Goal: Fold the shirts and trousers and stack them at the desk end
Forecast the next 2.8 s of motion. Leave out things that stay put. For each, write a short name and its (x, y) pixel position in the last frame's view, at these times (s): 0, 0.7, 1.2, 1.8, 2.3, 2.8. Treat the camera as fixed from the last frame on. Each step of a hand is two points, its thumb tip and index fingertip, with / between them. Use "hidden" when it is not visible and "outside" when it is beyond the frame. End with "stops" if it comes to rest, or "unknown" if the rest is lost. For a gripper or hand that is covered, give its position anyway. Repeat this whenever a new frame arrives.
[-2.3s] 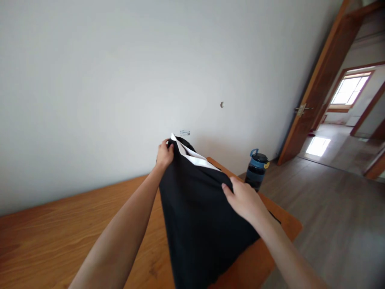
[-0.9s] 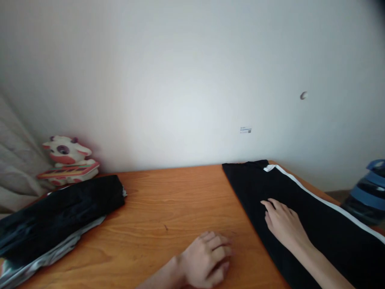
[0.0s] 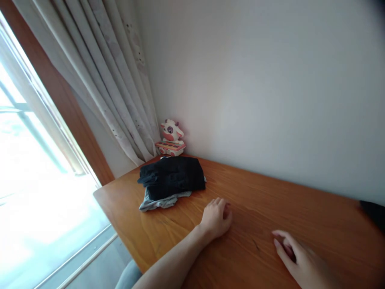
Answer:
black T-shirt with patterned band: (173, 176) (172, 176) (186, 180) (263, 218) (278, 225) (278, 227)
left hand: (229, 213)/(230, 206) (185, 186)/(189, 188) (221, 204)/(225, 203) (252, 239)/(258, 219) (241, 227)/(240, 223) (248, 242)/(243, 221)
right hand: (276, 242)/(274, 236) (277, 244)/(273, 239) (273, 243)/(275, 225) (318, 233)/(311, 235) (332, 245)/(380, 243) (273, 242)/(272, 228)

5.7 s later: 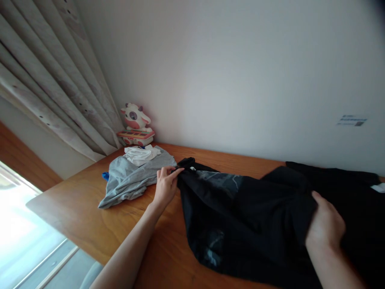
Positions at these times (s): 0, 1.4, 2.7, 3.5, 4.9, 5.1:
black T-shirt with patterned band: (241, 221) (213, 227) (227, 224) (221, 220) (230, 218) (227, 222)
left hand: (174, 176)/(182, 170) (196, 193)/(188, 184) (204, 180)/(206, 176) (204, 191)/(213, 191) (201, 171)/(196, 169) (197, 186)/(192, 184)

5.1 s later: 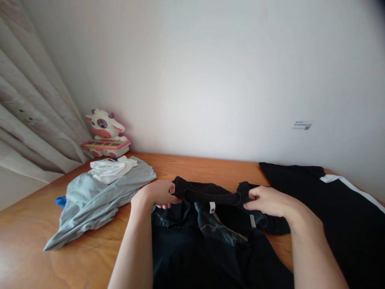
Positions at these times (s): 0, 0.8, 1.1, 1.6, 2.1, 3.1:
black T-shirt with patterned band: (211, 239) (206, 229) (203, 227) (197, 226) (195, 228) (203, 227)
left hand: (178, 202)/(172, 200) (194, 185)/(188, 178) (177, 185)/(180, 176) (166, 207)/(167, 205) (153, 174)/(155, 171) (154, 211)/(141, 220)
right hand: (246, 206)/(255, 206) (221, 189)/(227, 182) (225, 189)/(230, 181) (225, 189)/(229, 182) (225, 189)/(229, 183) (264, 231)/(271, 244)

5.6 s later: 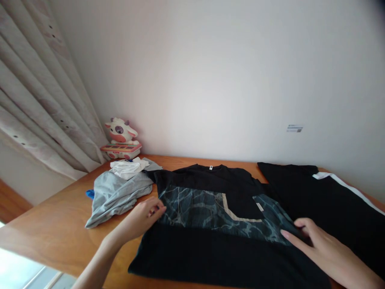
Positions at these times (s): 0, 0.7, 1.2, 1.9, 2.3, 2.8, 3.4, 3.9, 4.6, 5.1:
black T-shirt with patterned band: (217, 223) (211, 227) (205, 214) (205, 214) (205, 214) (206, 216) (204, 214) (205, 215) stops
left hand: (167, 211)/(164, 215) (193, 188)/(193, 184) (198, 181)/(190, 171) (196, 178)/(190, 169) (195, 177)/(190, 169) (218, 186)/(220, 183) (246, 213)/(247, 201) (250, 201)/(247, 196) (271, 193)/(257, 183) (276, 203)/(263, 192)
right hand: (281, 231)/(286, 222) (243, 196)/(242, 196) (217, 182)/(222, 174) (227, 177)/(231, 174) (224, 178)/(230, 175) (261, 180)/(264, 182) (284, 184)/(287, 184) (294, 193)/(295, 186) (292, 195)/(287, 189) (289, 197)/(286, 192)

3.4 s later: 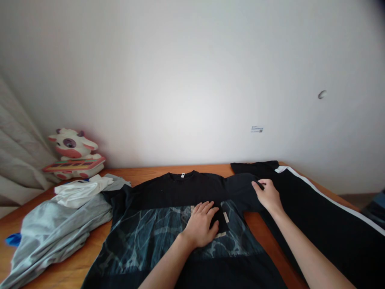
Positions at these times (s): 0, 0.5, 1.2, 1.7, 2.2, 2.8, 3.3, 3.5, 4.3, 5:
black T-shirt with patterned band: (179, 231) (180, 232) (184, 231) (182, 233) (180, 235) (182, 235) (183, 239) (183, 240) (184, 242) (179, 230)
left hand: (218, 224)/(220, 210) (222, 209)/(220, 203) (242, 196)/(230, 187) (245, 207)/(235, 196) (214, 215)/(212, 204) (200, 197)/(194, 187) (195, 193)/(195, 188) (197, 196)/(197, 193) (198, 212)/(202, 201) (220, 174)/(213, 175)
right hand: (253, 185)/(255, 184) (261, 192)/(262, 185) (259, 195)/(255, 189) (257, 198)/(254, 192) (264, 197)/(259, 189) (213, 214)/(208, 206) (236, 214)/(226, 197) (237, 214)/(227, 205) (227, 223)/(219, 218) (220, 212)/(224, 218)

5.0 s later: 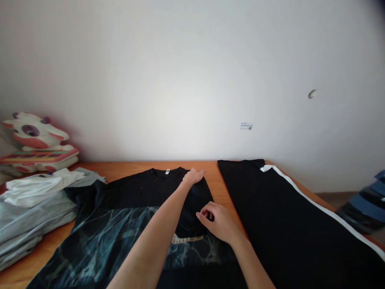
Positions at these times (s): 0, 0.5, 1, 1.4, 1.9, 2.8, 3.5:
left hand: (204, 171)/(197, 172) (202, 177)/(205, 177) (209, 191)/(210, 184) (209, 207)/(207, 192) (177, 233)/(177, 211) (148, 208)/(151, 204) (140, 189)/(141, 189)
right hand: (197, 213)/(201, 219) (192, 246)/(197, 227) (213, 203)/(206, 196) (213, 208)/(213, 196) (213, 209)/(211, 198) (167, 203)/(173, 192) (167, 202)/(172, 192)

